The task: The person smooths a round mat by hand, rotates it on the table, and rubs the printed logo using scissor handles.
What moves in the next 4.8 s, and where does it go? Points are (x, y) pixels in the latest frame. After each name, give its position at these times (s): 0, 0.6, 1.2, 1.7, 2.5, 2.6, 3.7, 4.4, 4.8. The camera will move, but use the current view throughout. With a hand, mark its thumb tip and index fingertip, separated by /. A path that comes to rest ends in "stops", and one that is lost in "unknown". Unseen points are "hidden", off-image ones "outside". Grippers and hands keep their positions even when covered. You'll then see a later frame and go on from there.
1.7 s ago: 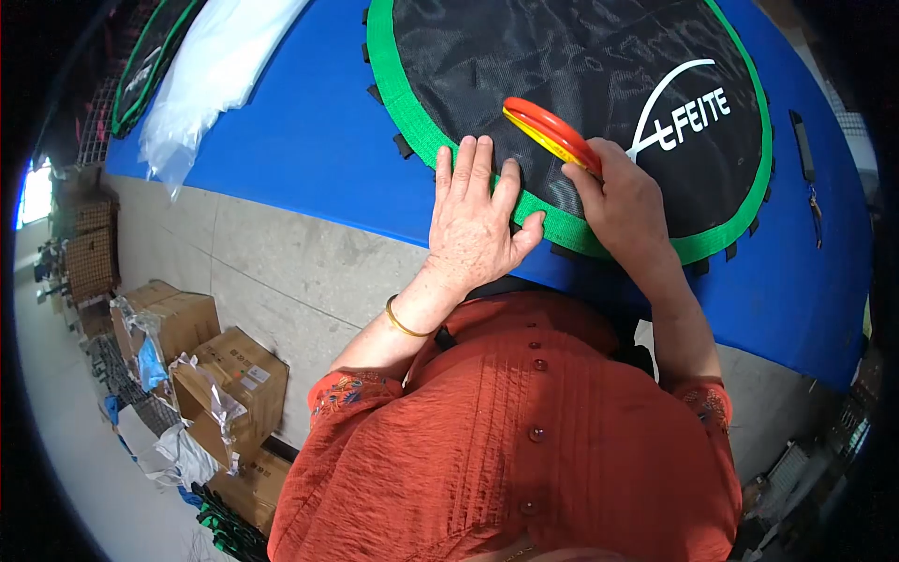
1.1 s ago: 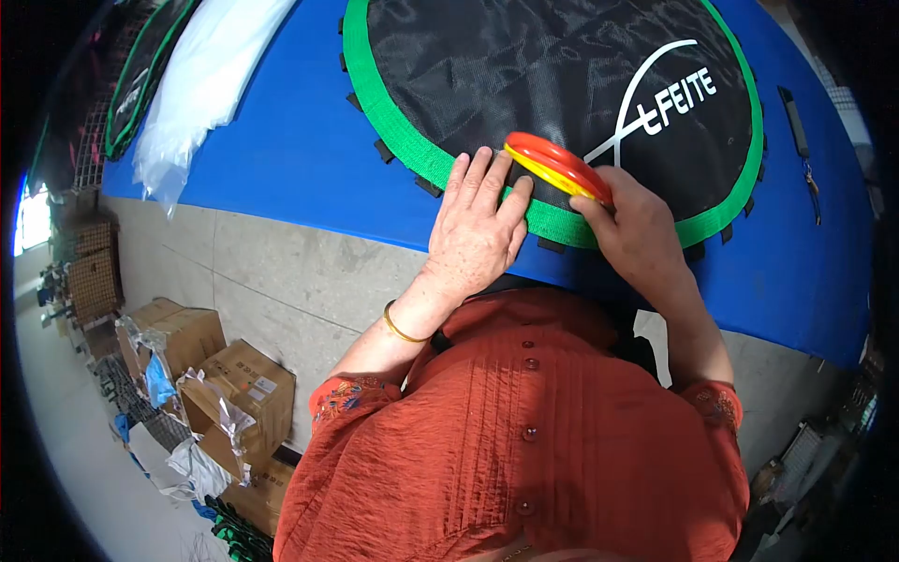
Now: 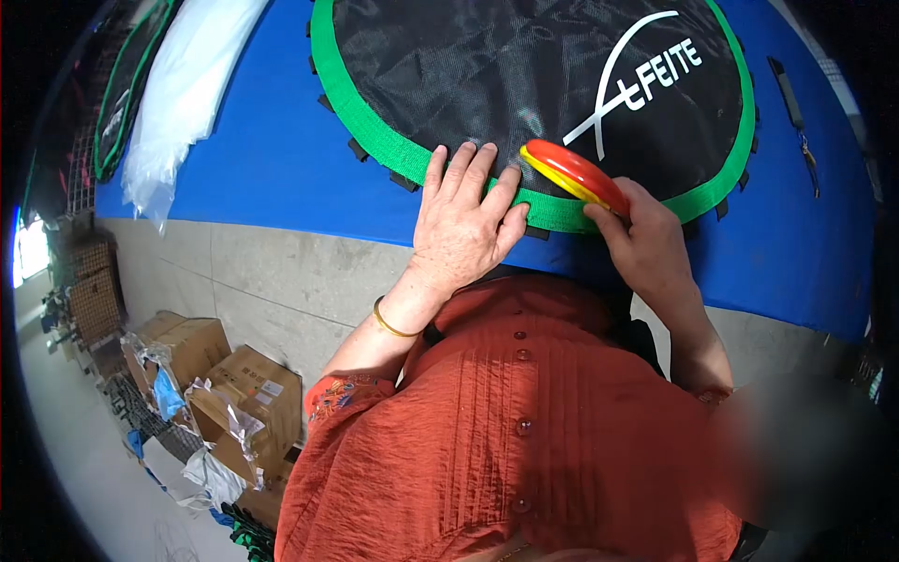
round black mat with green trim and white logo: (531, 41) (531, 41) (531, 41) (531, 41) (559, 14) (559, 18) (541, 35) (535, 40) (535, 40)
scissors with red and yellow handles: (601, 192) (591, 179) (540, 83) (510, 98) (625, 5) outside (604, 2) (652, 5) (616, 3)
left hand: (519, 209)/(516, 170) (516, 209)/(515, 170) (517, 208)/(514, 170) (517, 206)/(504, 150) (564, 129)/(542, 104) (612, 82)/(594, 35) (604, 61)/(580, 11) unknown
right hand: (591, 204)/(602, 195) (581, 195)/(594, 186) (534, 98)/(552, 96) (528, 108)/(535, 101) (628, 17)/(639, 22) (638, 10)/(649, 15) (605, 8)/(616, 12) (645, 8)/(657, 10) (606, 7)/(620, 14)

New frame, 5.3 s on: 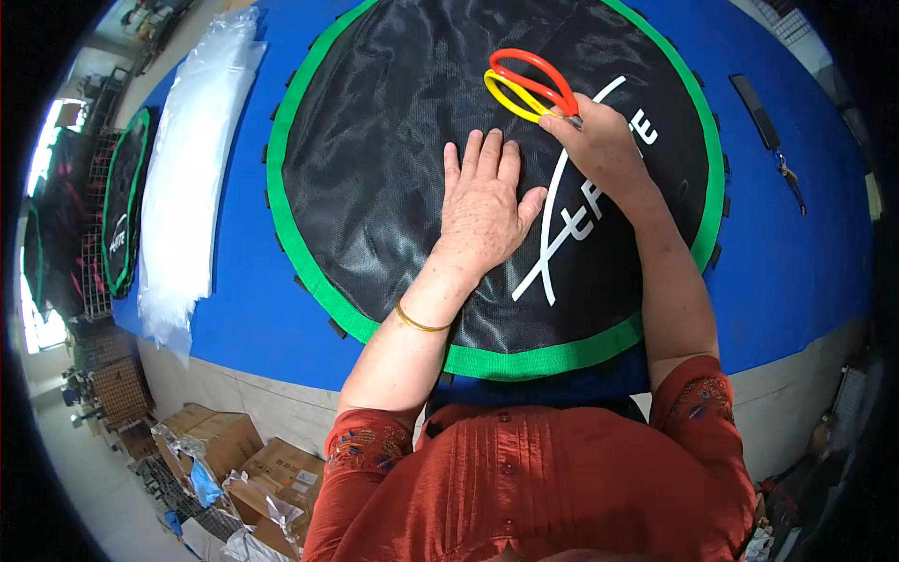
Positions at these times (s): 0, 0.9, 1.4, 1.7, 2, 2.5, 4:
scissors with red and yellow handles: (556, 107) (513, 142) (496, 160) (499, 149) (497, 154) (528, 189) (500, 172)
left hand: (538, 191)/(508, 141) (489, 228)/(460, 181) (489, 229)/(461, 183) (480, 224)/(460, 183) (478, 225)/(461, 185) (479, 225)/(441, 161) (470, 236)/(447, 166)
right hand: (547, 120)/(561, 115) (499, 159)/(524, 154) (483, 175)/(508, 163) (487, 165)/(513, 156) (488, 169)/(514, 158) (514, 203)/(542, 192) (486, 186)/(511, 175)

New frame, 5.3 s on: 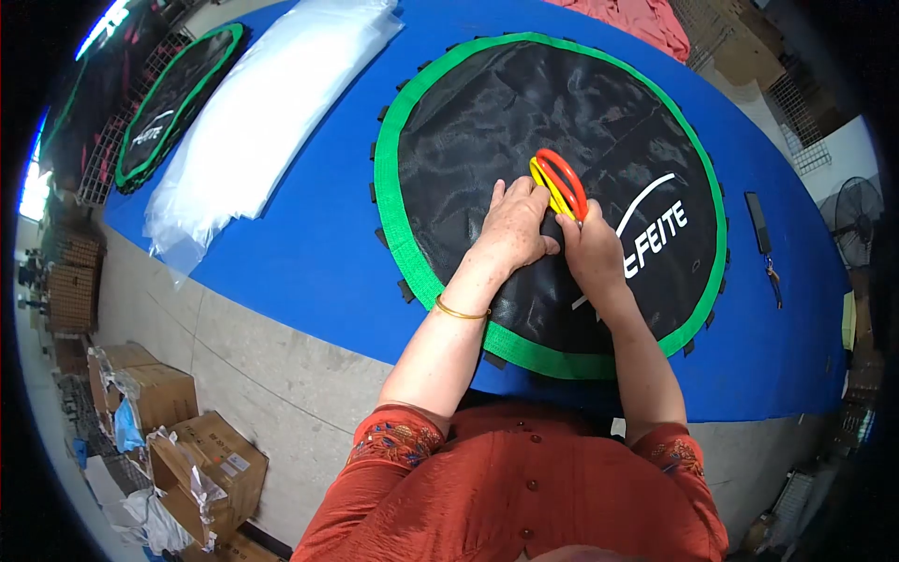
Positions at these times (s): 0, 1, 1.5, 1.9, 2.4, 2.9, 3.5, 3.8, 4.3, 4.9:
scissors with red and yellow handles: (570, 208) (563, 193) (608, 186) (636, 182) (617, 197) (642, 225) (637, 207) (628, 179) (582, 217) (569, 215)
right hand: (560, 216)/(579, 214) (554, 201)/(572, 200) (601, 194)/(617, 199) (623, 183)/(635, 188) (606, 204)/(619, 207) (630, 230)/(645, 233) (626, 211)/(640, 214) (615, 184)/(630, 191) (569, 225)/(587, 224) (555, 224)/(576, 223)

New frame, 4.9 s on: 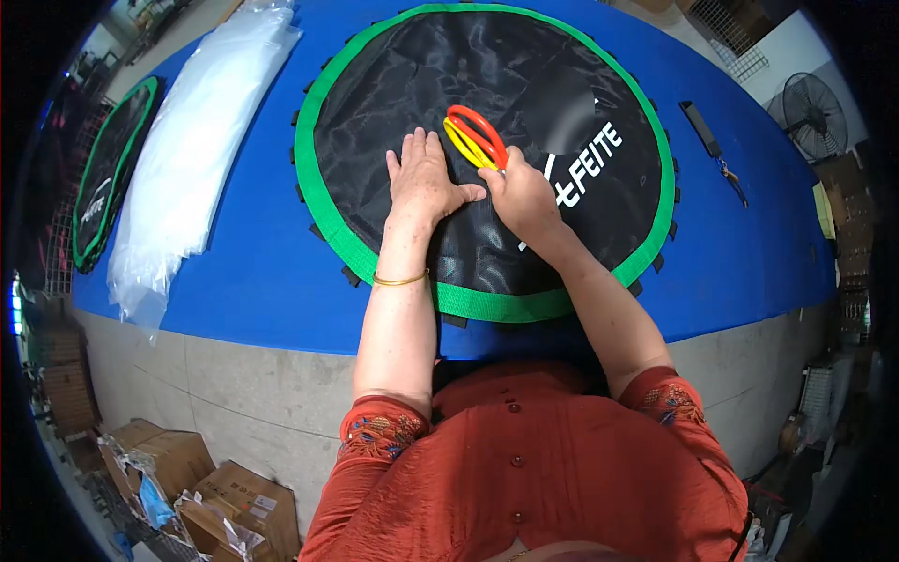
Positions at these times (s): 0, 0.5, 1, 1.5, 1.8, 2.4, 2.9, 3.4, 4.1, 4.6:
round black mat with green trim and white logo: (489, 139) (489, 139) (489, 139) (489, 139) (491, 139) (497, 139) (503, 139) (530, 148) stops
scissors with red and yellow handles: (493, 160) (492, 172) (533, 124) (571, 167) (626, 153) (664, 127) (675, 158) (713, 234) (723, 240) (723, 240)
left hand: (479, 197)/(428, 132) (483, 199)/(429, 133) (479, 197)/(464, 141) (478, 197)/(465, 142) unknown
right hand: (481, 173)/(502, 166) (484, 182)/(505, 175) (526, 132)/(544, 133) (553, 178)/(571, 177) (608, 160)/(623, 163) (648, 131)/(661, 139) (662, 161)/(675, 167) (707, 236)/(714, 224) (669, 196)/(669, 183) (626, 165)/(631, 150)

